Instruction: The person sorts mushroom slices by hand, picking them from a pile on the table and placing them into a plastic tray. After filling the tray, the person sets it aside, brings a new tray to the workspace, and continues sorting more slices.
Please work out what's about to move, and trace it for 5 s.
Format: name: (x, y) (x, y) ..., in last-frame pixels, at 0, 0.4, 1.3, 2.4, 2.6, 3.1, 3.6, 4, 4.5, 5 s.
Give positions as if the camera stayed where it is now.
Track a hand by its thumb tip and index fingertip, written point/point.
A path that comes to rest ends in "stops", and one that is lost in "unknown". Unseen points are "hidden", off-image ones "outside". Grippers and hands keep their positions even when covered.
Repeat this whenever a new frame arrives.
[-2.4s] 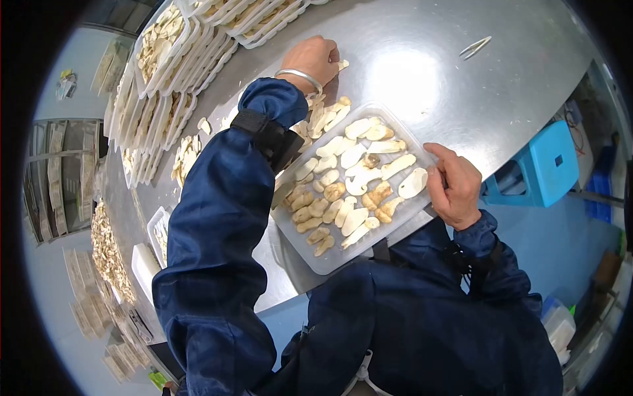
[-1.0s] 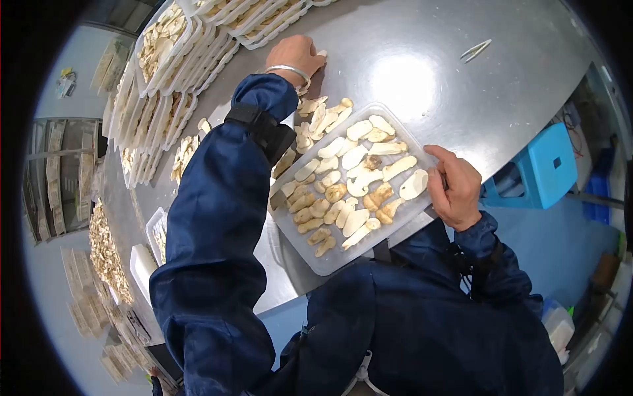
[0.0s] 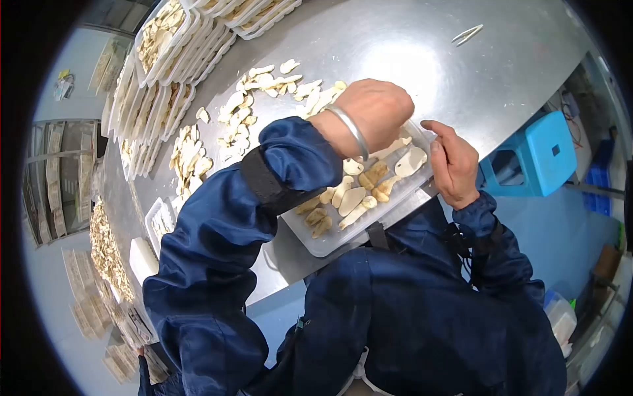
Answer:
small cream mushroom slice: (290, 66) (290, 66) (294, 69) (291, 80) (291, 75) (319, 95) (352, 122) stops
left hand: (393, 120)/(390, 119) (400, 113)/(400, 108) (289, 67)/(286, 64) (285, 83)/(285, 77) (283, 80)/(285, 76) (330, 144)/(324, 140) (297, 92)/(294, 83) (287, 97)/(287, 93) (299, 148)/(290, 144) (297, 85)/(295, 82)

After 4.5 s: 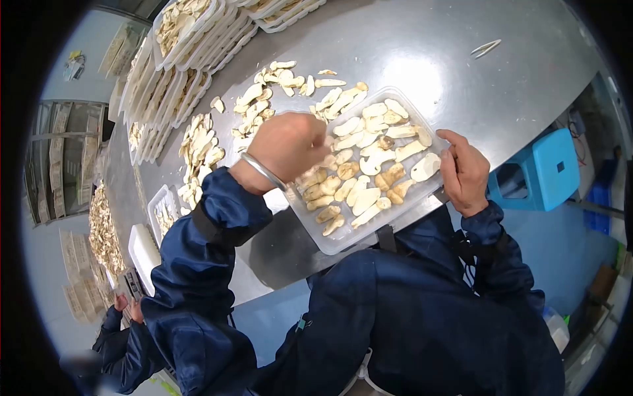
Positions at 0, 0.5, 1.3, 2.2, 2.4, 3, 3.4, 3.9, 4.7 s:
thin mushroom sliver: (330, 82) (334, 83) (305, 132) (302, 167) (291, 170) hidden hidden hidden hidden
pale oblong mushroom slice: hidden hidden hidden hidden hidden hidden (240, 130) (248, 122) (277, 150)
left hand: (320, 145)/(311, 141) (319, 83)/(317, 79) (295, 136)/(295, 131) (296, 173)/(294, 166) (287, 174)/(286, 168) (151, 207)/(148, 199) (235, 133)/(232, 128) (247, 130)/(242, 124) (282, 190)/(276, 188)

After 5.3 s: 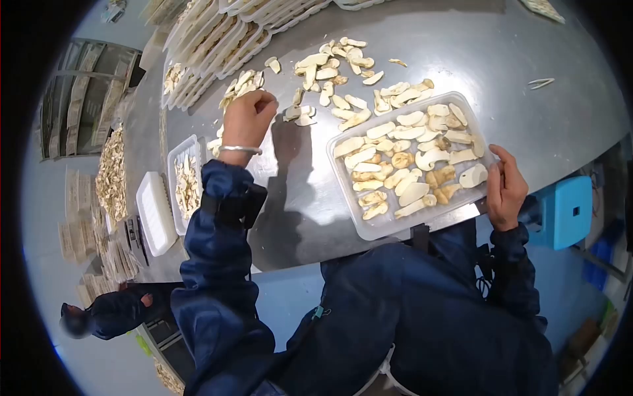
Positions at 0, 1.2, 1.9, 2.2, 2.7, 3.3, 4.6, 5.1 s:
flat white mushroom slice: (297, 112) (297, 112) (297, 109) (291, 109) (358, 207) (373, 216) stops
long curved white mushroom slice: hidden hidden (305, 119) (305, 119) (305, 119) (302, 121) (386, 199) (386, 199)
left hand: (276, 104)/(273, 103) (353, 199)/(363, 191) (292, 116)/(289, 108) (280, 114)/(279, 109) (364, 211)/(363, 207) (293, 128)/(286, 123) (321, 112)/(322, 104) (339, 118)/(334, 111)

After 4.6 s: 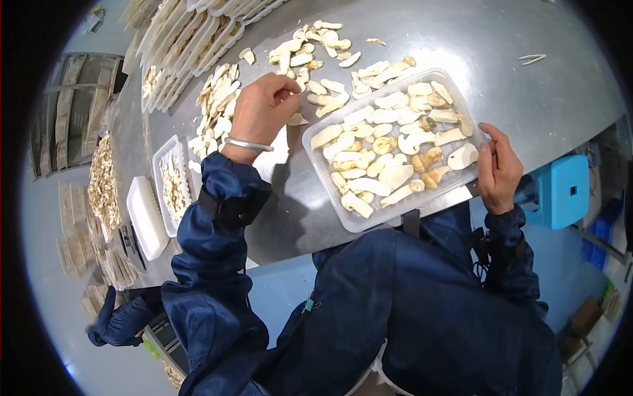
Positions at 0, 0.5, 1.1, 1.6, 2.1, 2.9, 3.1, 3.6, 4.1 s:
long white mushroom slice: (320, 100) (319, 101) (321, 104) (336, 133) (353, 168) stops
small pale mushroom slice: hidden hidden hidden (296, 92) (297, 88) (317, 127) (325, 142) hidden hidden
left hand: (295, 100)/(296, 91) (316, 105)/(310, 98) (310, 109)/(304, 101) (339, 172)/(343, 166) (297, 94)/(283, 93) (365, 140)/(367, 136) (332, 145)/(333, 136) (263, 232)/(258, 235) (261, 227)/(256, 231)

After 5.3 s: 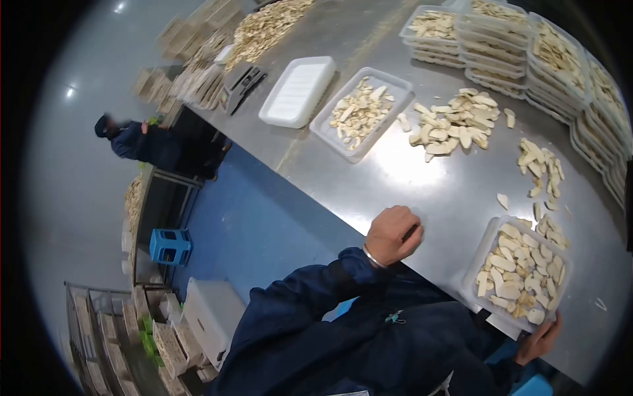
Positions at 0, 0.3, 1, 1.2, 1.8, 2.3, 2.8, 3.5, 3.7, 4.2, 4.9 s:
clear plastic tray of mushroom slices: (518, 274) (518, 274) (503, 265) (488, 253) (482, 250) stops
narrow beige mushroom slice: hidden hidden hidden (560, 247) (556, 237) (541, 263) (520, 242) hidden hidden hidden hidden
slender mushroom slice: hidden hidden hidden hidden hidden (559, 221) (559, 221) (563, 235) (564, 235) (565, 256) hidden
left hand: (420, 228)/(416, 226) (419, 226)/(418, 225) (468, 246)/(475, 216) (445, 229)/(450, 201) (423, 227)/(426, 209) stops
right hand: (551, 321)/(559, 311) (548, 322)/(558, 311) (537, 318)/(552, 301) (557, 307)/(567, 294) (561, 241)/(564, 239) (546, 268)/(550, 267) (525, 248)/(526, 248) (568, 242)/(572, 239) (570, 242)/(574, 240) (568, 264)/(570, 262) (551, 285)/(554, 277)

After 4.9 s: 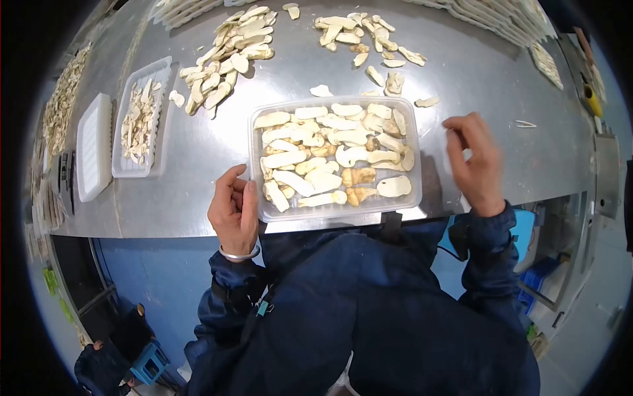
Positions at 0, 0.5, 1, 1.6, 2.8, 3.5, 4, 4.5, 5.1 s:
small brown-tipped mushroom slice: (426, 102) (426, 104) (392, 162) (384, 156) (384, 156) (384, 156) (384, 156) hidden hidden
broad oval mushroom slice: (395, 84) (395, 84) (395, 84) (397, 79) (414, 88) (414, 88) (420, 87) (378, 188) (376, 191)
right hand: (450, 140)/(446, 130) (441, 106)/(440, 103) (410, 164)/(405, 156) (405, 82)/(395, 76) (435, 112)/(439, 106) (445, 99)/(444, 89) (428, 89)/(428, 83) (404, 186)/(394, 176) (515, 28)/(508, 12)

